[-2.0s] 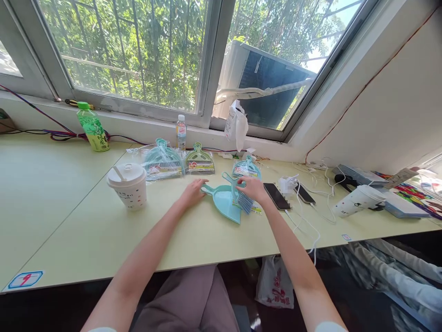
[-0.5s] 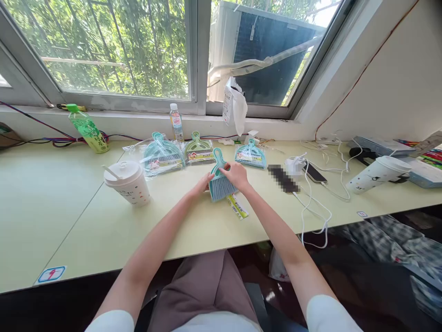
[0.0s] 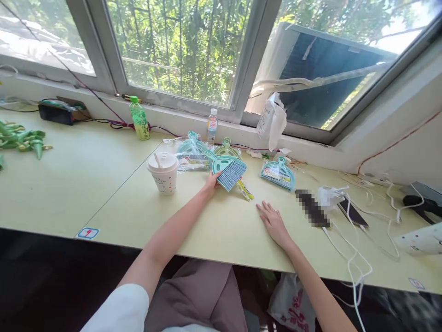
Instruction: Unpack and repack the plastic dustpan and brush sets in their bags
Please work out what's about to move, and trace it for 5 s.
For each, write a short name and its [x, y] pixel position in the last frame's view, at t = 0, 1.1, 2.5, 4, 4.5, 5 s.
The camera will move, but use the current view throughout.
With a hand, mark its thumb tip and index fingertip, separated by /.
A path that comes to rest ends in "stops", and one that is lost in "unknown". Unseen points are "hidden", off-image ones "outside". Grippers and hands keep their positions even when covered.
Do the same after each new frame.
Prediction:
teal dustpan: [227, 170] [229, 171] [241, 176] [240, 177] [244, 175] [248, 173]
teal hand brush: [230, 172] [232, 175] [242, 177] [242, 178] [245, 174] [249, 174]
yellow label card: [244, 190] [265, 193] [247, 185] [247, 186] [249, 184] [251, 184]
clear plastic bag: [178, 152] [178, 152] [178, 152] [230, 153] [230, 158] [246, 166]
left hand: [223, 172]/[220, 168] [222, 172]/[221, 168] [233, 178]/[230, 171] [226, 173]/[223, 164] [231, 172]/[230, 169] [243, 184]/[241, 180]
right hand: [262, 215]/[257, 206] [266, 197]/[266, 197] [246, 185]/[246, 185] [247, 186]/[247, 185] [249, 185]/[248, 184] [251, 184]/[250, 185]

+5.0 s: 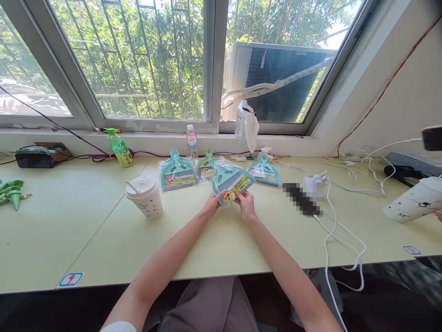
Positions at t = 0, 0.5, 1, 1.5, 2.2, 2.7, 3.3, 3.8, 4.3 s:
teal dustpan: [230, 179] [234, 179] [235, 176] [231, 175] [237, 179] [231, 182] [209, 200] [221, 185] [232, 182]
teal hand brush: [231, 180] [235, 179] [236, 178] [233, 178] [238, 180] [231, 182] [212, 200] [222, 186] [233, 183]
yellow label card: [235, 189] [239, 188] [239, 188] [237, 189] [241, 188] [235, 190] [220, 204] [227, 194] [235, 189]
clear plastic bag: [227, 172] [232, 175] [234, 174] [232, 174] [237, 178] [226, 181] [204, 201] [221, 187] [232, 184]
left hand: [227, 190]/[226, 187] [230, 193]/[218, 183] [227, 191]/[214, 182] [224, 190]/[215, 180] [233, 195]/[233, 190] [189, 177]/[206, 168] [204, 172]/[212, 173] [213, 174]/[229, 176] [230, 194]/[221, 181]
right hand: [234, 189]/[235, 189] [237, 190]/[238, 190] [237, 189]/[238, 189] [237, 188]/[237, 186] [241, 187]/[242, 187] [236, 188]/[236, 187] [222, 200]/[218, 199] [230, 191]/[227, 191] [238, 189]/[237, 189]

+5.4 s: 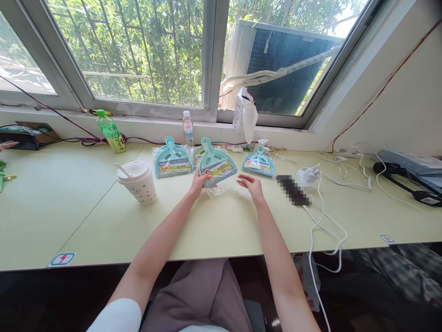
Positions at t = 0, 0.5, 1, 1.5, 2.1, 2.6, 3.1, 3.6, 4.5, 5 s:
teal dustpan: [215, 164] [218, 174] [225, 171] [230, 170] [226, 173] [260, 163] stops
teal hand brush: [216, 165] [218, 173] [225, 170] [230, 169] [226, 173] [260, 162] stops
yellow label card: [218, 172] [219, 178] [226, 176] [230, 174] [225, 179] [258, 167] [253, 164] [256, 164] stops
clear plastic bag: [215, 170] [218, 177] [225, 174] [230, 172] [226, 176] [259, 165] [254, 161] [258, 163] stops
green dustpan: [199, 154] [199, 154] [199, 154] [199, 154] [199, 154] [199, 154] [199, 154] [202, 156] [213, 168] [222, 172]
green brush with grey bristles: [204, 155] [204, 155] [204, 155] [204, 155] [204, 155] [204, 155] [204, 155] [204, 158] [214, 169] [222, 173]
yellow label card: [204, 161] [204, 161] [204, 161] [204, 161] [204, 161] [204, 161] [204, 161] [203, 163] [217, 175] [226, 179]
clear plastic bag: [198, 157] [198, 157] [198, 157] [198, 157] [198, 157] [198, 157] [198, 157] [202, 159] [214, 171] [222, 175]
left hand: [212, 176]/[207, 166] [211, 181]/[213, 178] [217, 183]/[220, 180] [221, 182]/[215, 169] [212, 178]/[212, 179] [216, 179]/[220, 184] [216, 182]/[220, 185] [198, 172]/[203, 173] [207, 169]/[207, 168] [201, 166]/[208, 171]
right hand: [240, 178]/[239, 176] [237, 178]/[233, 178] [241, 175]/[240, 173] [243, 179]/[245, 174] [234, 184]/[242, 177] [266, 168]/[274, 168] [260, 164]/[265, 157] [220, 163]/[221, 164] [227, 176]/[226, 181] [230, 176]/[234, 174]

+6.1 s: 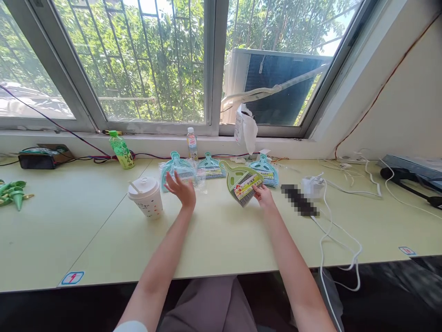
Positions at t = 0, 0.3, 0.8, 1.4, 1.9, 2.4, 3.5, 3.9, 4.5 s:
green dustpan: [242, 182] [231, 190] [231, 198] [231, 204] [233, 210] [234, 211] [249, 220] [248, 220] [238, 204]
green brush with grey bristles: [243, 182] [232, 191] [232, 202] [242, 201] [270, 222] [275, 220] [251, 220] [252, 220] [238, 206]
yellow label card: [247, 185] [238, 193] [259, 193] [284, 193] stops
left hand: [191, 179]/[176, 172] [221, 186]/[221, 184] [220, 187]/[223, 192] [223, 187]/[225, 194] [219, 193]/[216, 202] [216, 194]/[224, 187] [228, 205]/[235, 206] [228, 207]/[236, 208] [235, 200]/[233, 192]
right hand: [252, 185]/[255, 183] [243, 190]/[244, 186] [270, 184]/[278, 175] [245, 185]/[246, 189] [268, 209]/[272, 209] [270, 209]/[273, 208] [242, 208]/[237, 202] [241, 208]/[237, 203] [239, 189]/[239, 187]

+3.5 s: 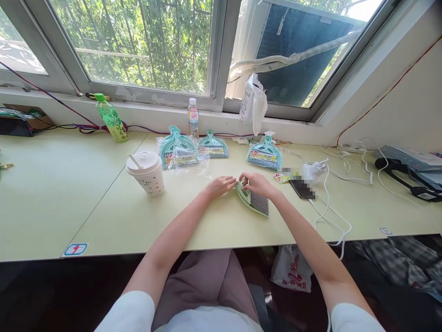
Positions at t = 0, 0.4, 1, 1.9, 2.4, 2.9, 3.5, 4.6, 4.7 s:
green dustpan: [250, 200] [249, 200] [240, 185] [224, 164] [224, 164] [231, 167] [236, 164] [235, 172] [233, 168]
green brush with grey bristles: [256, 200] [256, 201] [241, 187] [227, 167] [227, 162] [232, 167] [238, 164] [237, 172] [236, 168]
yellow label card: [287, 176] [287, 176] [287, 176] [260, 186] [230, 170] [235, 172] [243, 168] [242, 174] [241, 172]
clear plastic bag: [189, 160] [189, 160] [189, 160] [189, 160] [189, 160] [189, 160] [189, 160] [198, 159] [204, 155]
left hand: [230, 185]/[238, 187] [231, 187]/[238, 188] [238, 181]/[236, 172] [218, 169]/[215, 162] [222, 167]/[216, 162] [228, 177]/[224, 166] [221, 165]/[219, 157] [208, 166]/[209, 167] [214, 164]/[215, 165]
right hand: [244, 188]/[240, 182] [243, 189]/[239, 183] [243, 170]/[243, 167] [260, 188]/[259, 185] [221, 179]/[221, 169] [234, 174]/[238, 169] [243, 172]/[248, 166] stops

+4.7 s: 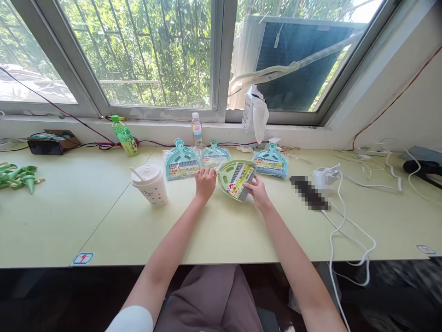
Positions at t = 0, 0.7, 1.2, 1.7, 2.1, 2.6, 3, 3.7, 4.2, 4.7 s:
green dustpan: [235, 178] [238, 171] [240, 171] [241, 169] [241, 170] [241, 172] [237, 171] [239, 173] stops
green brush with grey bristles: [238, 178] [239, 171] [242, 172] [242, 170] [243, 172] [241, 174] [239, 172] [240, 174] stops
clear plastic bag: [204, 166] [214, 158] [236, 154] [240, 159] [242, 161] [242, 164] [239, 163] [239, 167] [239, 168] [242, 171]
left hand: [215, 174]/[217, 176] [218, 171]/[202, 162] [224, 172]/[229, 171] [235, 179]/[235, 176] [237, 182]/[233, 176] [236, 182]/[233, 176] [234, 182]/[230, 174] [235, 183]/[232, 176] [235, 183]/[232, 176] [241, 188]/[241, 184]
right hand: [243, 184]/[248, 175] [241, 182]/[249, 176] [243, 182]/[253, 179] [244, 181]/[253, 177] [252, 177]/[255, 178] [254, 177]/[256, 177] [243, 181]/[250, 172] [243, 182]/[250, 176] stops

